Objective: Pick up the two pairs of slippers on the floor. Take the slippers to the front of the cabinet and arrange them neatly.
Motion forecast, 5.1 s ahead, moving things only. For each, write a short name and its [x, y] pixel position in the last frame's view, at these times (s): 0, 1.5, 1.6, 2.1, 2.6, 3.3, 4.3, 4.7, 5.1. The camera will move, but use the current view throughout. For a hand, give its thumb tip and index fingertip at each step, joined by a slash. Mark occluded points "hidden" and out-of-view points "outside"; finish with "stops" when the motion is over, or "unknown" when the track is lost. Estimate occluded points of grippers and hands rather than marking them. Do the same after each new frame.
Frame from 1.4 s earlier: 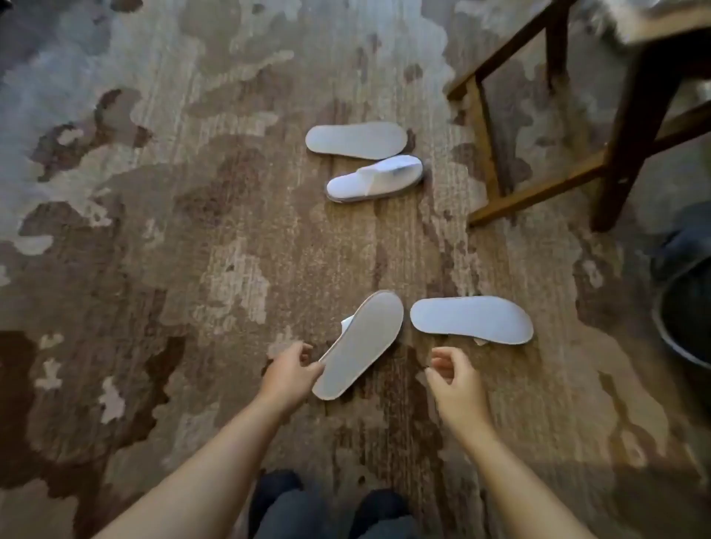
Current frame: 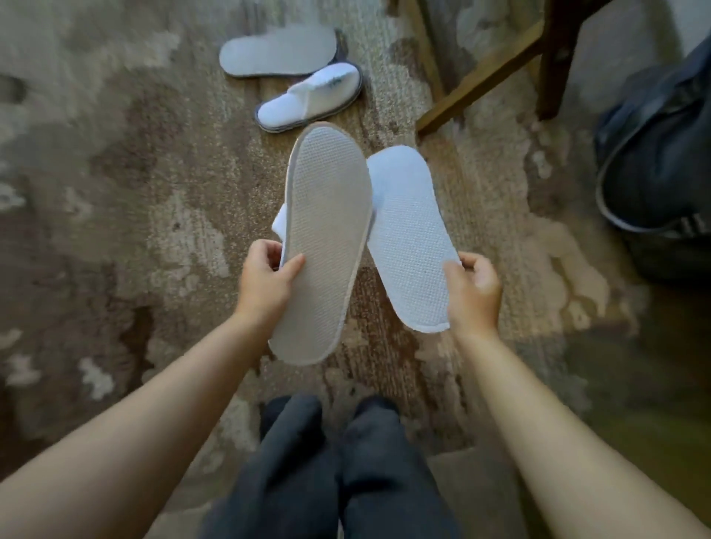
white slipper with gray trim: [322, 244] hidden hidden hidden hidden hidden outside outside outside
white slipper with gray trim: [409, 239] hidden hidden hidden hidden hidden outside outside outside

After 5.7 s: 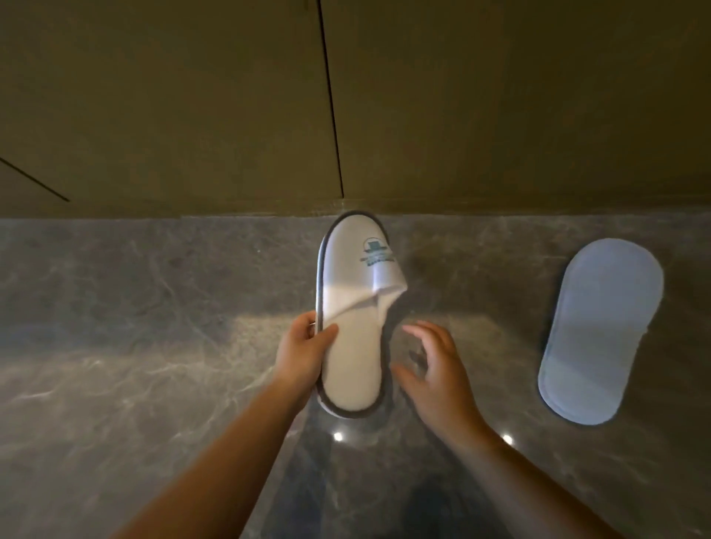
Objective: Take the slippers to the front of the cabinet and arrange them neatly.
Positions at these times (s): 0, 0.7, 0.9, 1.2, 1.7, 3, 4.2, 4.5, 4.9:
white slipper with gray trim: [355, 313] [337, 315] [307, 309] [294, 304] [295, 301] [295, 301] [294, 301] [295, 301] [289, 310]
white slipper with gray trim: [601, 330] [601, 330] [601, 330] [601, 330] [601, 330] [446, 310] [379, 302] stops
left hand: [335, 326]/[336, 318] [357, 383]/[318, 326] [335, 379]/[294, 324] [322, 368]/[280, 319] [348, 375]/[321, 321] [340, 381]/[318, 325] [314, 391]/[297, 329] stops
right hand: [386, 362]/[397, 321] [399, 398]/[422, 340] [400, 396]/[422, 339] [399, 392]/[422, 337] [486, 375]/[538, 340] [429, 372]/[482, 335] [356, 374]/[391, 323] [357, 371]/[392, 321] [359, 370]/[397, 321]

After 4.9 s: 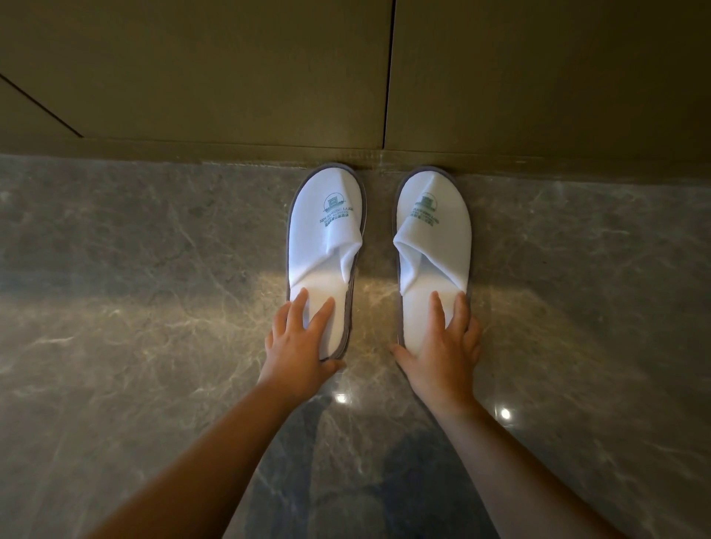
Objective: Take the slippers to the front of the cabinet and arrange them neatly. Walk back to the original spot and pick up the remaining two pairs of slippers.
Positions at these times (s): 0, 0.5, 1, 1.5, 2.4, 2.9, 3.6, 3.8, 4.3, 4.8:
left hand: [347, 357]/[326, 293] [258, 383]/[258, 321] unknown
right hand: [390, 339]/[434, 291] [424, 327]/[418, 302] unknown

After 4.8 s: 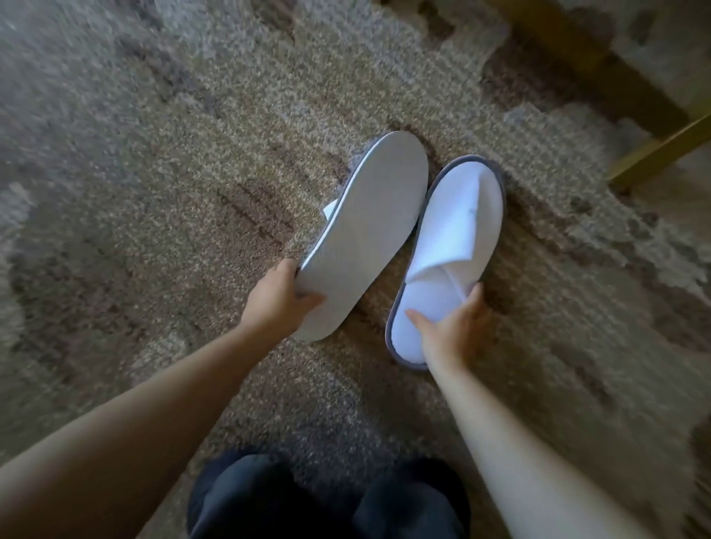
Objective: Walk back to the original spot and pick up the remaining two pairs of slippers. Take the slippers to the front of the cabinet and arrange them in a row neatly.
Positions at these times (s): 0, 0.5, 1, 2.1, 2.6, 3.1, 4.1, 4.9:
white slipper with gray trim: [361, 233] [337, 168] hidden hidden hidden hidden hidden outside
white slipper with gray trim: [447, 261] [537, 221] hidden hidden hidden hidden hidden outside
left hand: [321, 293]/[300, 283] [268, 266]/[244, 234] unknown
right hand: [405, 308]/[476, 281] [527, 310]/[569, 320] unknown

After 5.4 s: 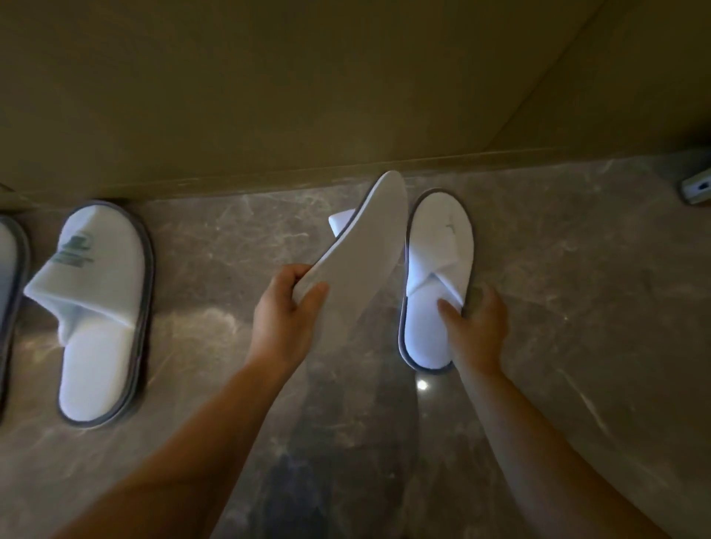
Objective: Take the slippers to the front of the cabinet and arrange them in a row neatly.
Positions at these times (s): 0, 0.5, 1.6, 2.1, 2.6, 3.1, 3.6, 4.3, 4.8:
white slipper with gray trim: [353, 261] [374, 257] [219, 294] [228, 294] stops
white slipper with gray trim: [437, 280] [445, 275] [445, 275] [445, 275] [445, 275] [445, 275] [445, 275] [367, 282] [339, 277]
left hand: [321, 279]/[321, 271] [362, 370]/[353, 308] [217, 335]/[185, 310] [258, 392]/[239, 317] [265, 391]/[239, 320] [265, 392]/[237, 326] [267, 391]/[242, 317] [268, 389]/[257, 319] [266, 387]/[258, 319]
right hand: [434, 296]/[472, 281] [368, 274]/[379, 260] [283, 361]/[313, 306] [287, 371]/[308, 304] [298, 373]/[306, 310] [297, 370]/[307, 308] [354, 347]/[389, 303] [341, 362]/[372, 321] [316, 356]/[347, 315]

